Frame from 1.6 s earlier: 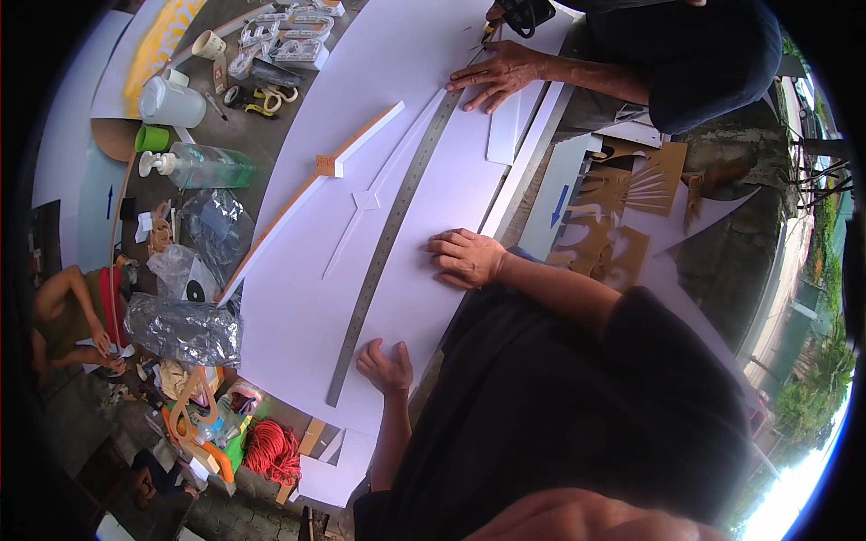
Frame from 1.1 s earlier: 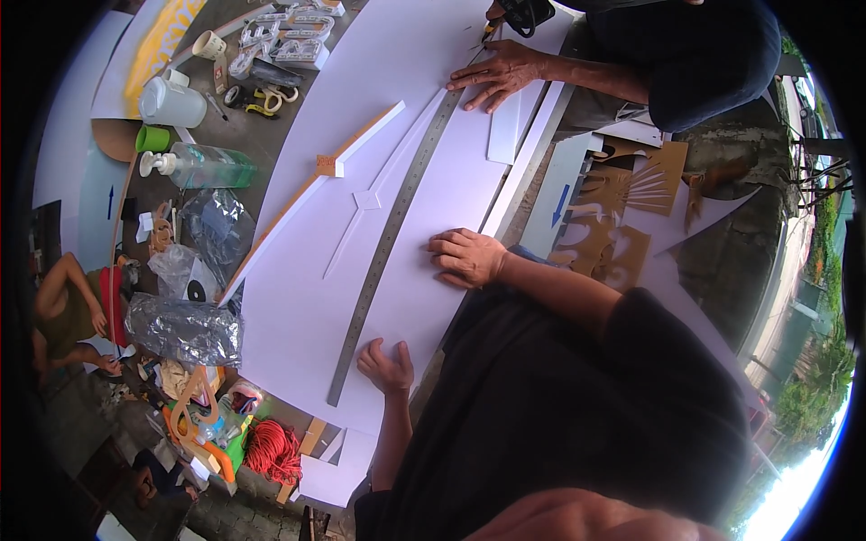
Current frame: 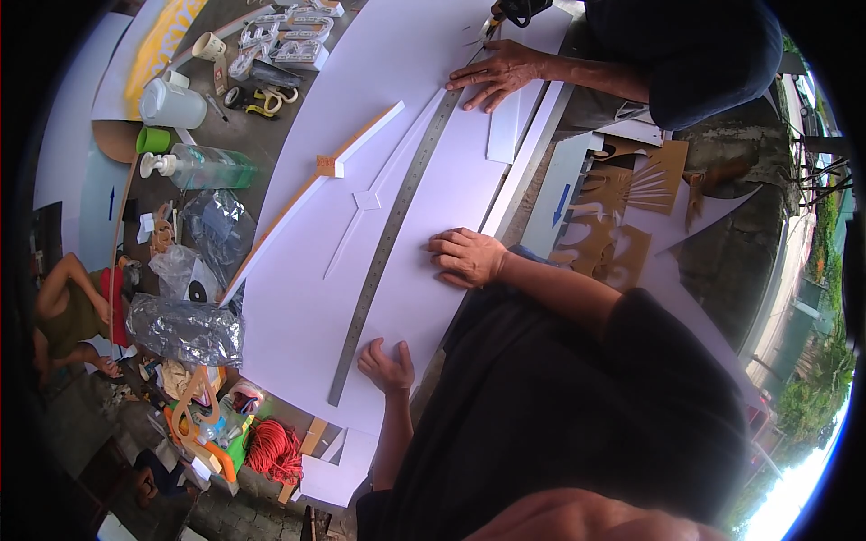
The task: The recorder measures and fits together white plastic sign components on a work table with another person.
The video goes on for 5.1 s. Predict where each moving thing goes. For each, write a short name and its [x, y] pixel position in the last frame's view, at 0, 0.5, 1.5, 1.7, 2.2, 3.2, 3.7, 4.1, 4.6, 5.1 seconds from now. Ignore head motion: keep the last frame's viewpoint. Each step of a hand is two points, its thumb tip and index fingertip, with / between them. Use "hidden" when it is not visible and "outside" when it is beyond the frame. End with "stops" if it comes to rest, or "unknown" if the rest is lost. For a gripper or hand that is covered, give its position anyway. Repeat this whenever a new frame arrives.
right hand: [445, 273]/[444, 262] [445, 274]/[444, 262] [445, 274]/[442, 262] [445, 275]/[442, 262] [445, 274]/[441, 261] [445, 273]/[441, 259] [446, 271]/[443, 258] [451, 268]/[444, 254] [443, 264]/[435, 247] [441, 258]/[436, 225]

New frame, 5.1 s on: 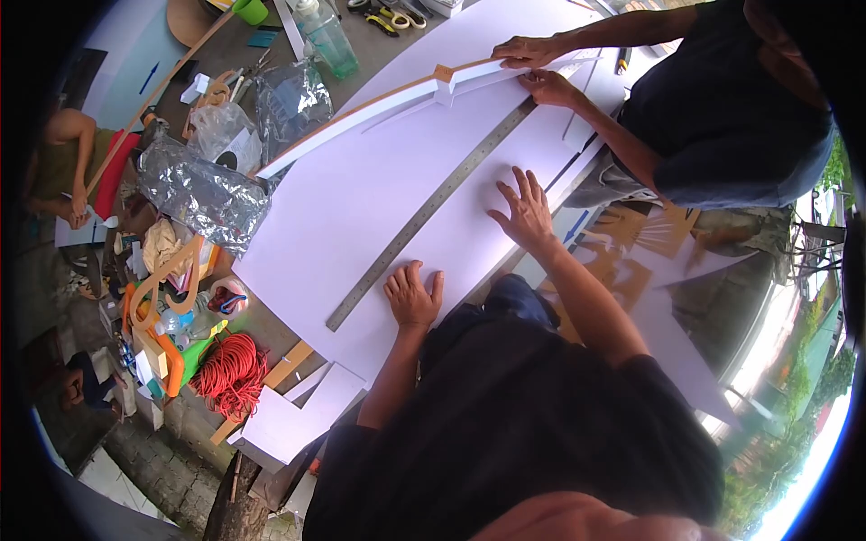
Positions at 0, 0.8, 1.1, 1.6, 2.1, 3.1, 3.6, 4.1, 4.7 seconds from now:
long white sign channel piece with brown backing and diamond centre: [444, 77] [444, 77] [444, 77] [444, 77] [444, 77] [429, 57] [436, 69] [449, 71] [461, 66]
thin flat white plastic cutout with diamond centre: [444, 96] [444, 96] [444, 96] [444, 96] [444, 96] [444, 96] [444, 96] [444, 96] [467, 55]
left hand: [440, 272]/[419, 263] [442, 271]/[421, 260] [443, 270]/[422, 260] [441, 269]/[421, 260] [440, 275]/[422, 263] [397, 84]/[390, 77] [402, 93]/[397, 87] [415, 95]/[414, 84] [427, 86]/[425, 79]
right hand: [494, 211]/[501, 180] [497, 219]/[503, 179] [497, 217]/[505, 177] [481, 199]/[492, 177] [456, 136]/[464, 127] [480, 156]/[483, 150] [481, 136]/[482, 130] [492, 66]/[475, 74] [471, 49]/[461, 56]

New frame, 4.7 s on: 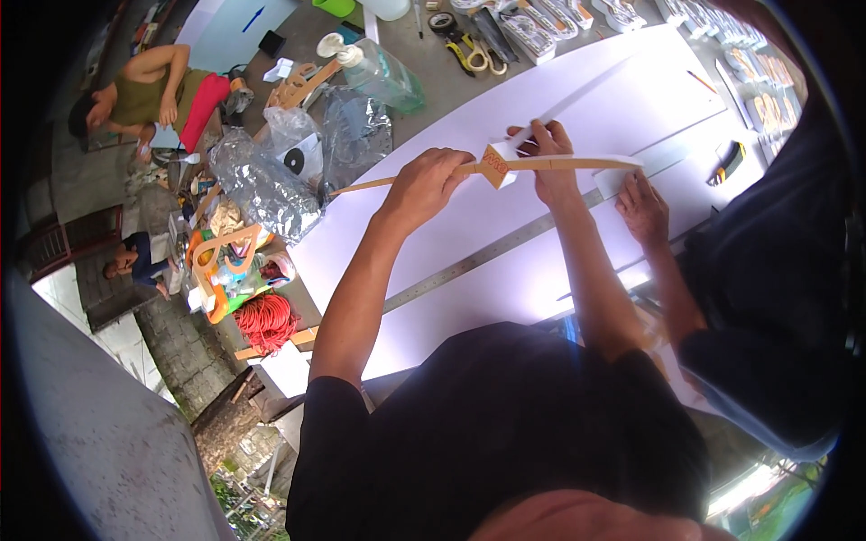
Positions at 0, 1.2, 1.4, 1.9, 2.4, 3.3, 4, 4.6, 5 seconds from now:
long white sign channel piece with brown backing and diamond centre: [497, 165] [369, 422] [354, 431] [325, 458] [292, 479] [277, 467] [280, 449] [264, 470] [262, 469]
thin flat white plastic cutout with diamond centre: [521, 138] [426, 351] [393, 365] [375, 368] [312, 376] [320, 385] [331, 376] [315, 386] [317, 389]
left hand: [464, 171]/[466, 159] [386, 365]/[402, 355] [369, 375]/[376, 368] [317, 422]/[280, 441] [179, 413]/[177, 392] [218, 464]/[205, 446] [230, 465]/[223, 440] [206, 464]/[197, 447] [210, 471]/[199, 455]
right hand: [536, 122]/[527, 124] [345, 330]/[352, 314] [296, 356]/[297, 330] [282, 368]/[278, 355] [294, 387]/[292, 372] [351, 370]/[342, 361] [366, 358]/[359, 347] [345, 366]/[336, 354] [350, 365]/[338, 353]

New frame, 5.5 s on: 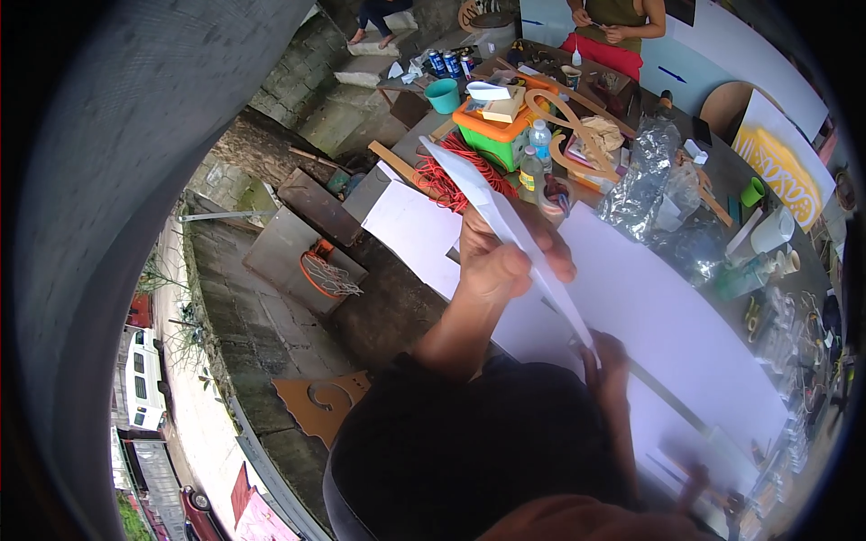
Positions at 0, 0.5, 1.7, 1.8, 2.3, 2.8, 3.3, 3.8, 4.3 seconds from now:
long white sign channel piece with brown backing and diamond centre: [575, 331] [574, 333] [565, 327] [568, 324] [569, 325] [572, 328] [607, 317] [629, 334] [588, 354]
thin flat white plastic cutout with diamond centre: [587, 339] [585, 343] [577, 331] [580, 330] [579, 332] [580, 333] [619, 315] [642, 344] [603, 354]
left hand: [492, 264]/[537, 239] [458, 256]/[527, 238] [472, 304]/[508, 255] [483, 295]/[513, 248] [508, 298]/[530, 237] [540, 289]/[558, 238] [434, 64]/[446, 58] [399, 60]/[406, 64] [427, 83]/[435, 80]
right hand: [585, 349]/[590, 331] [582, 354]/[585, 333] [583, 349]/[584, 327] [583, 349]/[584, 327] [577, 351]/[580, 330] [573, 348]/[577, 329] [613, 330]/[629, 300] [623, 366]/[644, 341] [592, 373]/[601, 355]

